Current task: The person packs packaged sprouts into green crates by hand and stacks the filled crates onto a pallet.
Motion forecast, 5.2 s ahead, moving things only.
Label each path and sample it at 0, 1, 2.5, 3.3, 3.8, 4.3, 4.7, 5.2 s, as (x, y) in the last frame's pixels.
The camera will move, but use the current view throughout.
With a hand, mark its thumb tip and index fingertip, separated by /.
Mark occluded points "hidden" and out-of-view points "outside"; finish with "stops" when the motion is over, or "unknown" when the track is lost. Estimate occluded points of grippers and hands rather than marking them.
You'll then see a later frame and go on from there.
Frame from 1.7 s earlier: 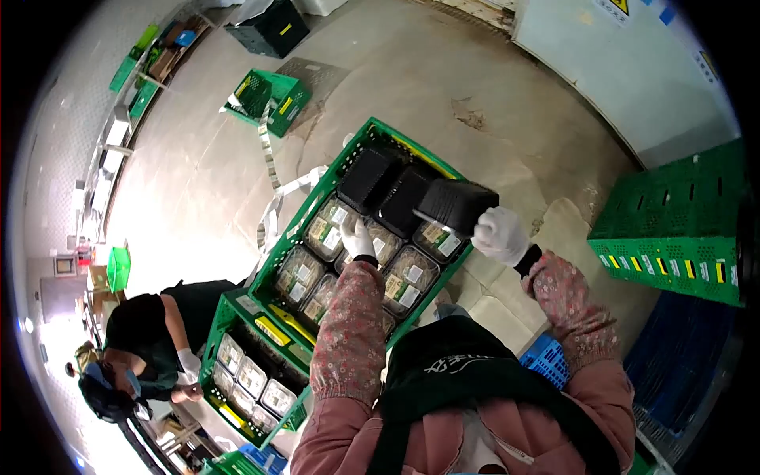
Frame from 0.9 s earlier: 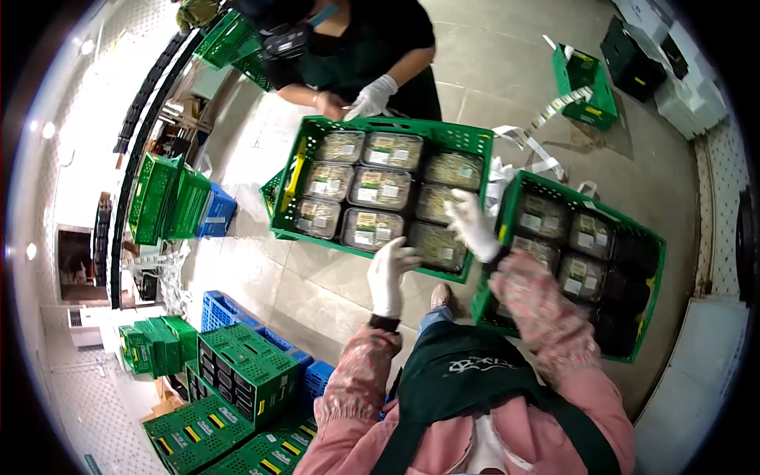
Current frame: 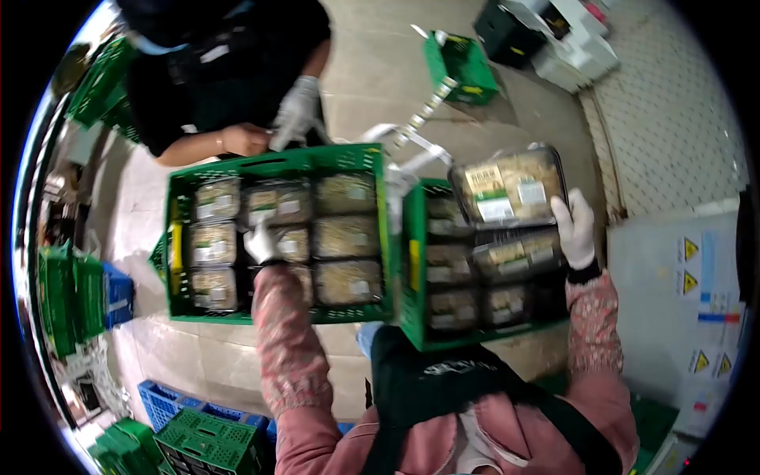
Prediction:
green crate with yellow handles: (487, 264) (487, 264) (487, 264) (487, 264) (487, 264) (487, 264) (487, 264) (508, 278)
black sprout tray with clear lid: (508, 188) (550, 231) hidden (514, 220) (514, 220) (514, 220) (514, 220) (525, 238)
black sprout tray with clear lid: (518, 255) (545, 269) hidden hidden (514, 262) (514, 262) (514, 262) (527, 283)
black sprout tray with clear lid: (279, 203) (530, 301) hidden hidden (508, 307) (508, 307) (508, 307) (523, 315)
black sprout tray with clear lid: hidden hidden (215, 200) (273, 389) (478, 300) (493, 315) (490, 320) (488, 353)
black sprout tray with clear lid: hidden hidden (236, 240) (327, 288) (471, 207) (463, 215) (463, 215) (467, 252)
black sprout tray with clear lid: hidden hidden (246, 287) (402, 317) (470, 254) (460, 265) (460, 265) (473, 302)
left hand: (266, 218)/(262, 219) (535, 331)/(535, 328) (192, 210)/(190, 215) (268, 454)/(258, 456) (502, 320)/(501, 322) (521, 300)/(515, 283) (486, 297)/(474, 287) (443, 327)/(435, 333)
right hand: (554, 199)/(566, 212) (558, 254)/(554, 241) (238, 245)/(245, 249) (397, 275)/(396, 260) (507, 242)/(509, 236) (571, 228)/(569, 223) (583, 249)/(578, 249) (587, 250)/(586, 260)

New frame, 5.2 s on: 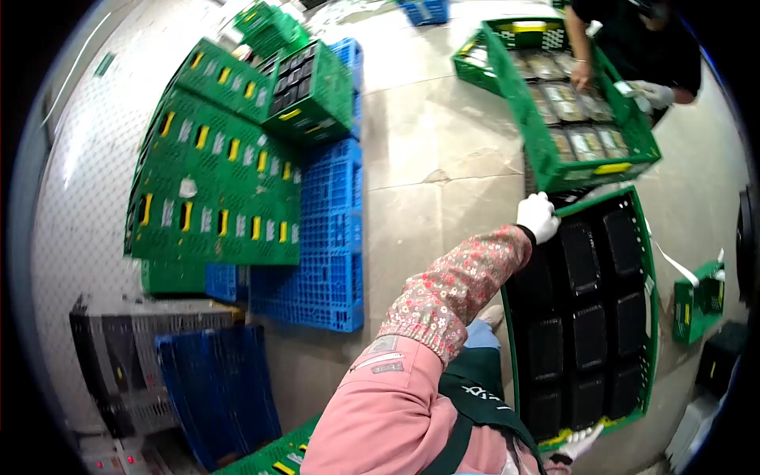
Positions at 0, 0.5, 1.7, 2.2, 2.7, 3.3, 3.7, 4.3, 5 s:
green crate with yellow handles: (582, 323) (408, 341) (254, 307) (259, 294) (263, 294) hidden hidden hidden hidden
black sprout tray with clear lid: (544, 410) (404, 446) (256, 329) (259, 313) hidden hidden hidden hidden hidden
black sprout tray with clear lid: (629, 323) (445, 317) (255, 288) (258, 275) hidden hidden hidden hidden hidden
black sprout tray with clear lid: (589, 336) (409, 363) (250, 310) (255, 293) hidden hidden hidden hidden hidden
black sprout tray with clear lid: (545, 349) (397, 390) (254, 331) (257, 313) hidden hidden hidden hidden hidden
black sprout tray with clear lid: (533, 279) (330, 356) (222, 324) (232, 306) hidden hidden hidden hidden hidden
black sprout tray with clear lid: (621, 241) (378, 261) (232, 288) (239, 274) hidden hidden hidden hidden hidden
black sprout tray with clear lid: (579, 258) (359, 310) (231, 308) (238, 291) hidden hidden hidden hidden hidden
left hand: (557, 221)/(547, 218) (311, 312)/(312, 308) (226, 313)/(227, 316) (232, 293)/(232, 297) (238, 309)/(241, 307) (259, 456)/(271, 457) outside outside outside
right hand: (604, 424)/(590, 428) (516, 418)/(516, 419) (272, 296)/(272, 306) (279, 287)/(279, 296) (270, 317)/(279, 315) outside outside outside outside

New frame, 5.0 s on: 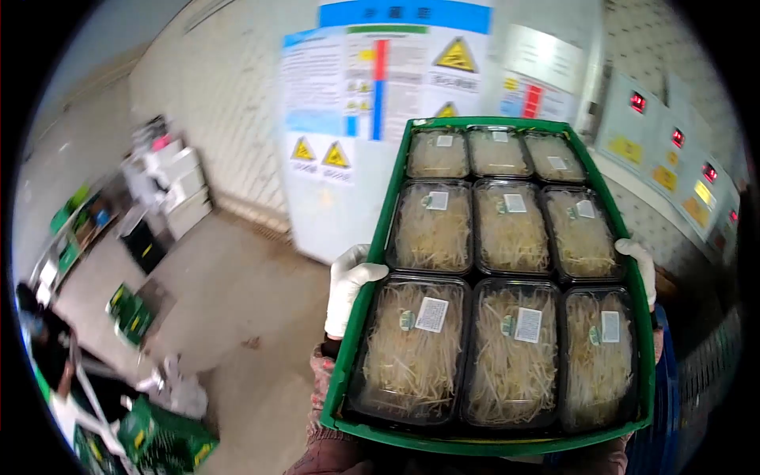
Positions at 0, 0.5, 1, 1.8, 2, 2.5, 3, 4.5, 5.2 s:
green crate full of sprout trays: (496, 273) (473, 326) (461, 350) (357, 379) (324, 405) (565, 454) stops
tall stack of green crates: (449, 420) (449, 420) (449, 420) (449, 420) (449, 420) (449, 420) (449, 420) (449, 420) (668, 259)
left hand: (380, 269)/(385, 257) (412, 421)/(397, 419) (436, 405)/(395, 407) (201, 352)/(199, 343) (179, 365)/(179, 350) (198, 449)/(175, 410) outside (683, 209)/(680, 190) (685, 217)/(686, 210)
right hand: (625, 244)/(616, 240) (559, 217)/(537, 217) (499, 252)/(492, 255) (513, 406)/(491, 389) outside/(429, 474) (461, 471)/outside (533, 380)/(526, 377) (614, 347)/(610, 354) (618, 330)/(611, 329)

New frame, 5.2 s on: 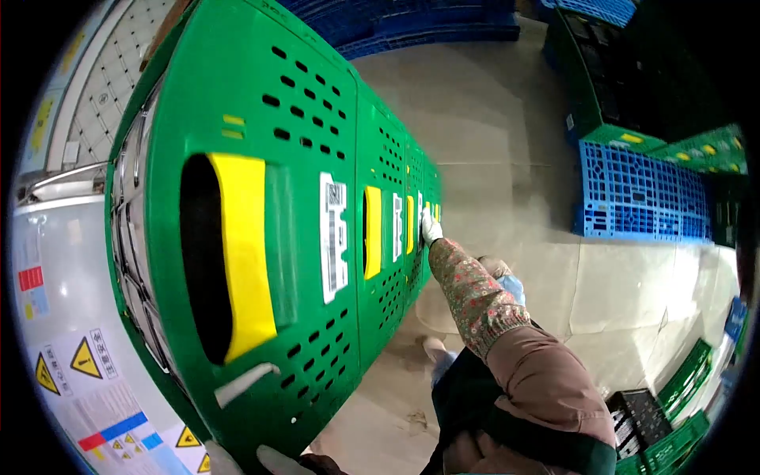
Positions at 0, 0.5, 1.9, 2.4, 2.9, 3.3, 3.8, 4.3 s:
tall stack of green crates: (321, 226) (318, 177) (340, 342) stops
left hand: (252, 446)/(211, 446) (176, 404)/(146, 386) unknown

